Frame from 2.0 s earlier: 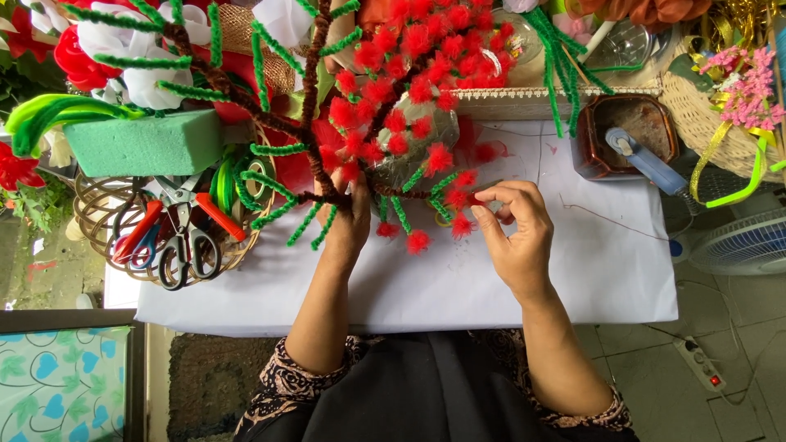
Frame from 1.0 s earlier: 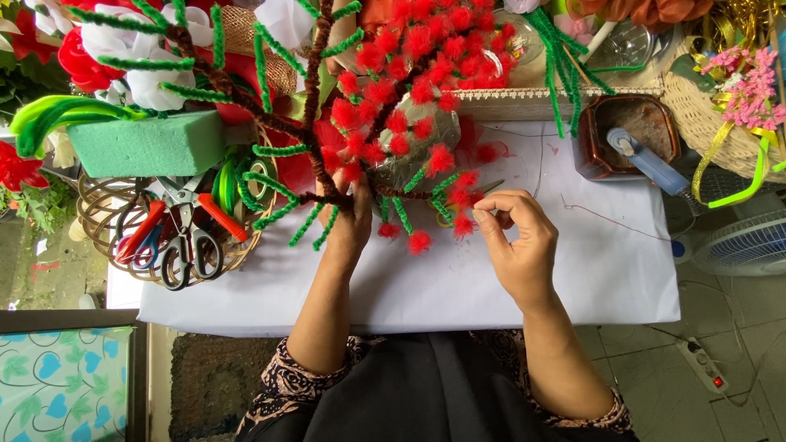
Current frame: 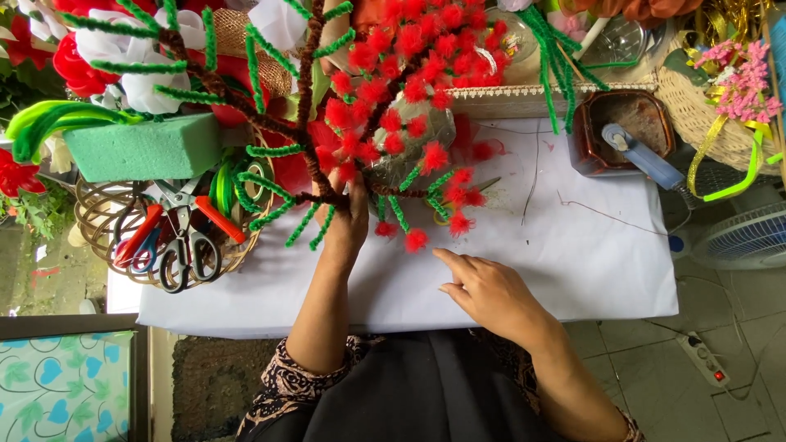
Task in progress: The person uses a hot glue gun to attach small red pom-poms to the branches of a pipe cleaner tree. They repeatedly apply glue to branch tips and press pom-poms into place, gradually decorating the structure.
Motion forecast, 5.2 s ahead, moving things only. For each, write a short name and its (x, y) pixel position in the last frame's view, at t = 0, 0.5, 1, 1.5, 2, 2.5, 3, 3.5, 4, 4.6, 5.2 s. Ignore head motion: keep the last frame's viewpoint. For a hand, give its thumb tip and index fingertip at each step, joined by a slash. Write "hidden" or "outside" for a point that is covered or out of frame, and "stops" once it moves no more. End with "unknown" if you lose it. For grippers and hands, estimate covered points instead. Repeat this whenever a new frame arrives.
blue hot glue gun: (645, 158) (645, 158) (633, 149) (636, 148) (640, 138) (655, 161) (542, 257) (489, 252) (483, 250) stops
left hand: (355, 173)/(356, 180) (353, 180)/(359, 181) (353, 179)/(359, 165) (351, 177)/(360, 181) (351, 177)/(360, 169) (348, 173)/(358, 157) (349, 179)/(358, 184) (355, 178)/(360, 174) (352, 176)/(356, 169) stops
right hand: (444, 285)/(439, 251) (610, 246)/(616, 229) (600, 163)/(653, 126) (623, 156)/(655, 137) (618, 150)/(645, 153) (622, 180)/(650, 169) (527, 271)/(545, 243) (489, 254)/(500, 244) (485, 256)/(501, 254) (484, 254)/(502, 254) (486, 257)/(507, 257)

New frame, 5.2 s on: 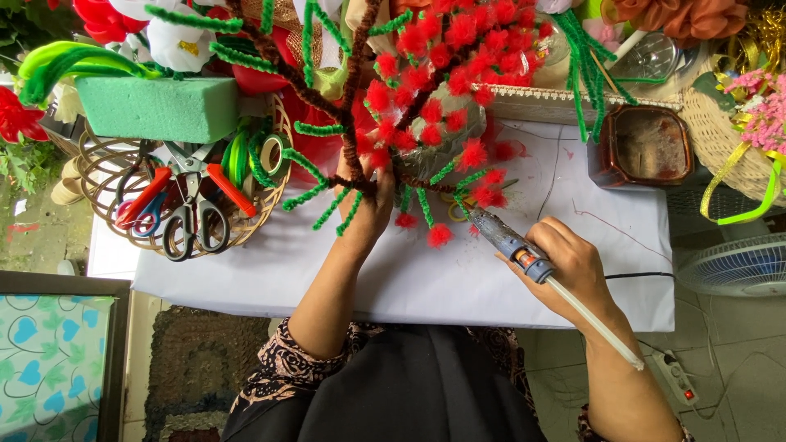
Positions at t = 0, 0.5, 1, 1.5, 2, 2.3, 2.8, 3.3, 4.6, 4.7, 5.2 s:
blue hot glue gun: (512, 246) (513, 245) (512, 249) (516, 245) (545, 238) (647, 206) (666, 157) (649, 157) (664, 169) stops
small red pom-pom: (504, 150) (504, 150) (504, 150) (504, 150) (504, 150) (504, 150) (504, 150) (504, 150) (529, 152) (535, 161) (524, 198)
left hand: (383, 159)/(385, 148) (383, 158)/(386, 151) (388, 158)/(392, 157) (387, 160)/(390, 161) (389, 158)/(392, 161) (383, 158)/(392, 141) (386, 160)/(393, 162) (387, 161)/(392, 156) (385, 155)/(386, 165) (387, 156)/(388, 165) (394, 153)/(393, 161)
right hand: (508, 255)/(530, 258) (511, 254)/(531, 258) (526, 257)/(532, 258) (515, 252)/(535, 254) (533, 247)/(556, 246) (605, 216)/(628, 205) (639, 164)/(665, 164) (636, 161)/(664, 152) (542, 157)/(546, 161) (551, 160)/(553, 166) (537, 195)/(537, 196)

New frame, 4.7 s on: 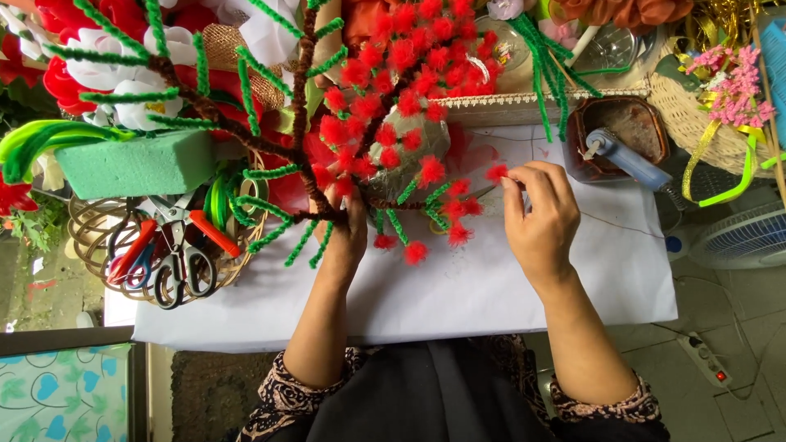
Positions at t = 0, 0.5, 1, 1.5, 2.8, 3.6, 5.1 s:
small red pom-pom: (496, 173) (486, 213) (433, 222) (427, 219) (426, 222) stops
right hand: (508, 173)/(510, 178) (495, 210)/(496, 212) (444, 223)/(448, 227) (439, 221)/(444, 225) (434, 223)/(432, 221) (437, 226)/(435, 224) (606, 169)/(637, 136)

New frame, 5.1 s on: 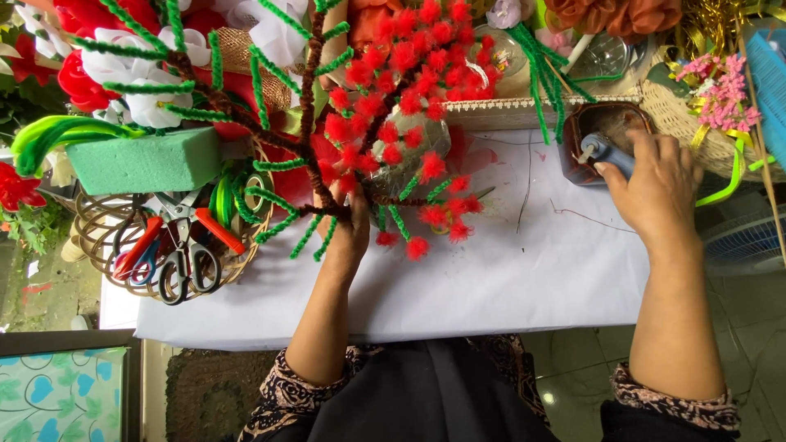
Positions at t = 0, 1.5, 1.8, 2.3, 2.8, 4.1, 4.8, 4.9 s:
blue hot glue gun: (612, 157) (513, 260) (489, 251) (481, 244) (482, 242) (564, 224) (626, 152) (621, 153)
right hand: (601, 169)/(629, 137) (527, 259)/(528, 243) (502, 252)/(507, 246) (498, 240)/(503, 242) (497, 242)/(503, 242) (546, 245)/(569, 217) (601, 164)/(644, 163) (598, 166)/(639, 162)

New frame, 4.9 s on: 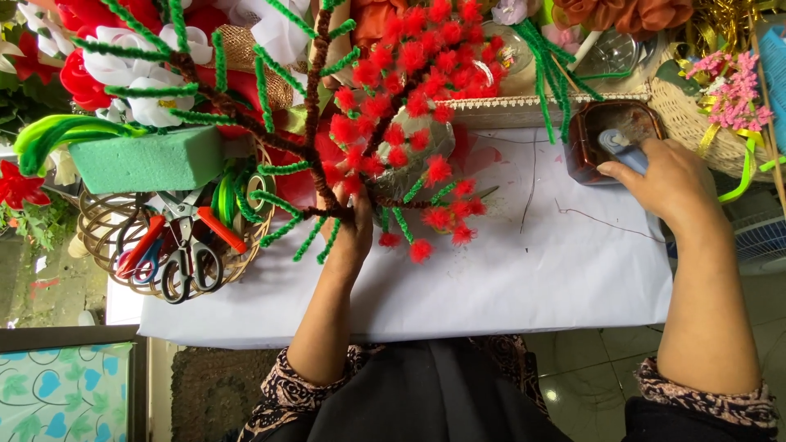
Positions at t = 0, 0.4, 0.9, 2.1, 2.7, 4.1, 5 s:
blue hot glue gun: (626, 152) (619, 157) (626, 169) stops
left hand: (356, 187)/(364, 176) (355, 193)/(363, 195) (357, 185)/(357, 190) (356, 189)/(366, 183) (357, 191)/(365, 185) stops
right hand: (603, 165)/(645, 161) (595, 175)/(637, 163) (493, 216)/(504, 160) (558, 188)/(539, 167) (519, 366)/(526, 364) (640, 162)/(621, 179) (554, 180)/(552, 185)

